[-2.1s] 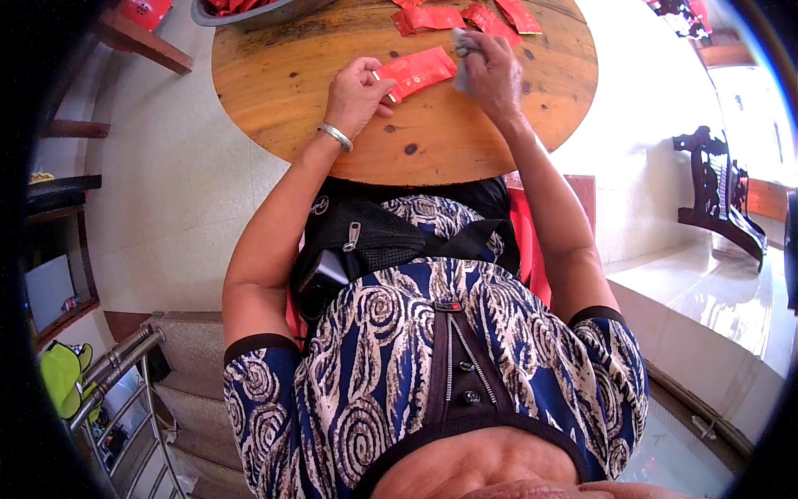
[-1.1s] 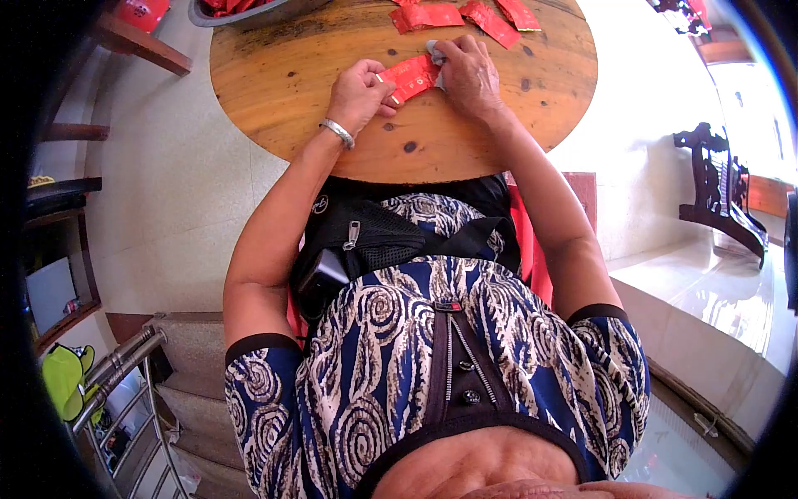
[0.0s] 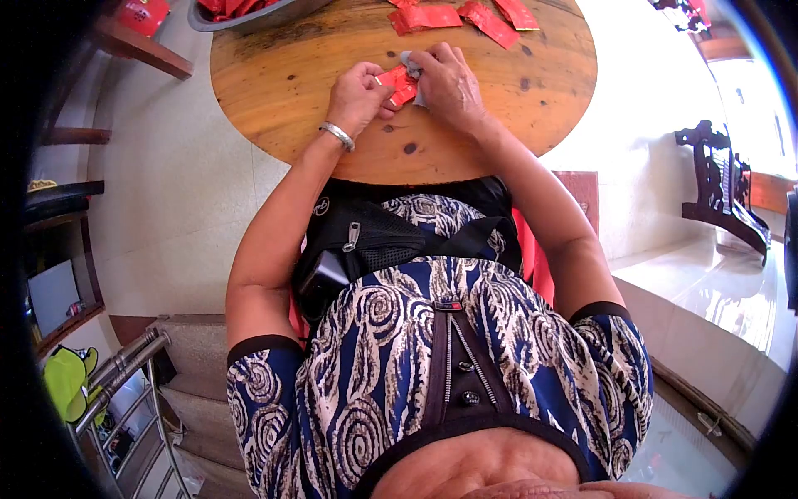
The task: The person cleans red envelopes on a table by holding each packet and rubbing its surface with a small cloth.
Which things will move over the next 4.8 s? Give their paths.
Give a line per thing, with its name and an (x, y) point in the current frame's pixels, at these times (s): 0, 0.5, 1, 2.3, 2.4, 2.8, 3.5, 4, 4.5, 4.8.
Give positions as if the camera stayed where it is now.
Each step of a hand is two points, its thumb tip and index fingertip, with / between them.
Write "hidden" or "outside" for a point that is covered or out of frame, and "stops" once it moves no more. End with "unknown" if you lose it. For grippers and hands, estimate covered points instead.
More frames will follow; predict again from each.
small grey cloth: (413, 71) (440, 61) (454, 59) (453, 62) (455, 60) (405, 70) (436, 57) (460, 54) (395, 81) (415, 74)
right hand: (422, 72)/(411, 61) (446, 65)/(439, 49) (461, 58)/(455, 39) (459, 63)/(452, 47) (462, 61)/(455, 46) (420, 76)/(402, 62) (442, 64)/(432, 54) (464, 58)/(459, 44) (410, 87)/(392, 74) (423, 77)/(411, 64)

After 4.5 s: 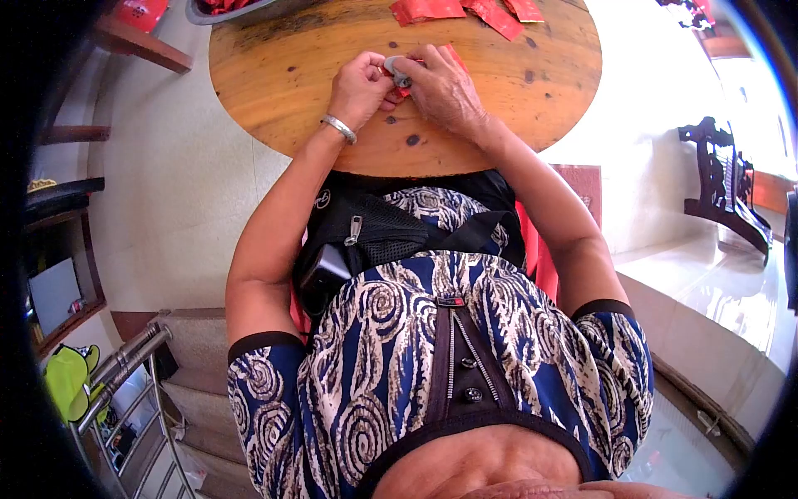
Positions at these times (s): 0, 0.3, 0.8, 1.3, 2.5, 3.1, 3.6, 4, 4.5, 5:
red envelope: (407, 80) (409, 77) (419, 71) (425, 69) (412, 59) (411, 71) (406, 76) (411, 72) (400, 84) (410, 78)
small grey cloth: (398, 72) (417, 66) (443, 56) (468, 41) (472, 53) (457, 47) (418, 53) (442, 46) (407, 64) (431, 48)
right hand: (413, 79)/(395, 65) (426, 69)/(413, 55) (447, 60)/(440, 42) (472, 44)/(470, 25) (467, 38)/(474, 25) (466, 45)/(454, 24) (427, 58)/(413, 42) (449, 51)/(439, 39) (424, 65)/(407, 52) (438, 56)/(428, 44)

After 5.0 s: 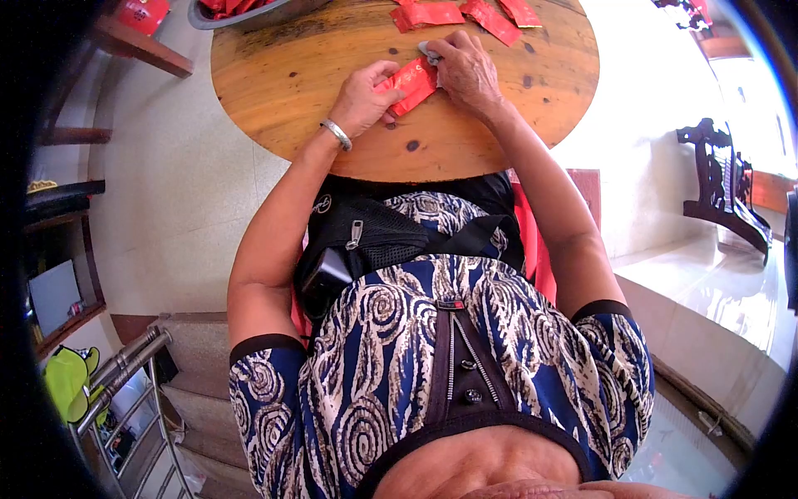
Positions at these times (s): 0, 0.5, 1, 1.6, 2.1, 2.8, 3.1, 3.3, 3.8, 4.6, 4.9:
small grey cloth: (430, 54) (453, 63) (405, 78) (435, 64) (420, 61) (428, 54) (450, 59) (433, 71) (423, 78) (409, 70) (401, 73)
right hand: (438, 62)/(428, 50) (461, 65)/(454, 50) (416, 81)/(401, 66) (443, 66)/(432, 50) (432, 68)/(417, 52) (436, 60)/(425, 49) (456, 61)/(448, 47) (445, 68)/(432, 53) (432, 80)/(421, 65) (421, 77)/(406, 59) (409, 80)/(395, 66)

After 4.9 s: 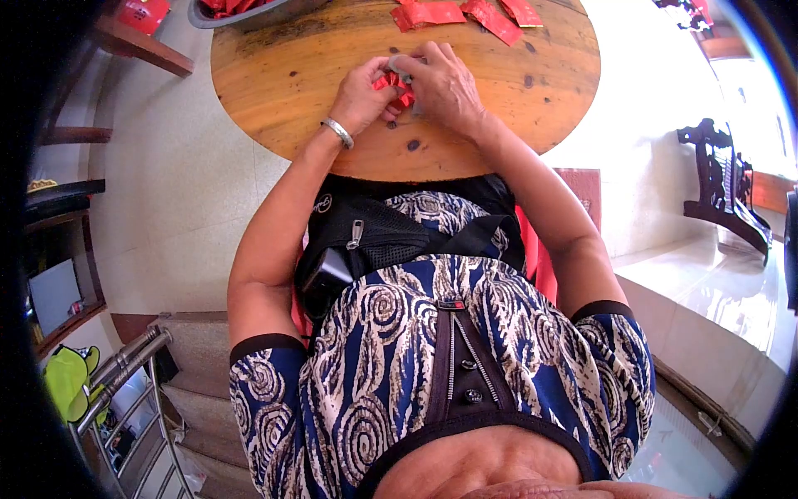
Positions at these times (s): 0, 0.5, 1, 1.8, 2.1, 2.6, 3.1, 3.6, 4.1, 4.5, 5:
red envelope: (397, 89) (408, 81) (413, 78) (406, 82) (409, 80) (402, 83) (399, 81) (411, 77) (396, 94) (401, 81) (412, 75)
small grey cloth: (401, 72) (428, 60) (451, 61) (422, 65) (435, 62) (406, 79) (409, 63) (443, 50) (397, 79) (417, 57) (459, 50)
right hand: (410, 80)/(395, 66) (433, 60)/(422, 46) (455, 63)/(449, 49) (430, 69)/(418, 56) (441, 60)/(432, 47) (423, 81)/(410, 64) (419, 67)/(407, 55) (449, 54)/(440, 43) (408, 82)/(394, 67) (425, 57)/(414, 47) (461, 54)/(456, 37)

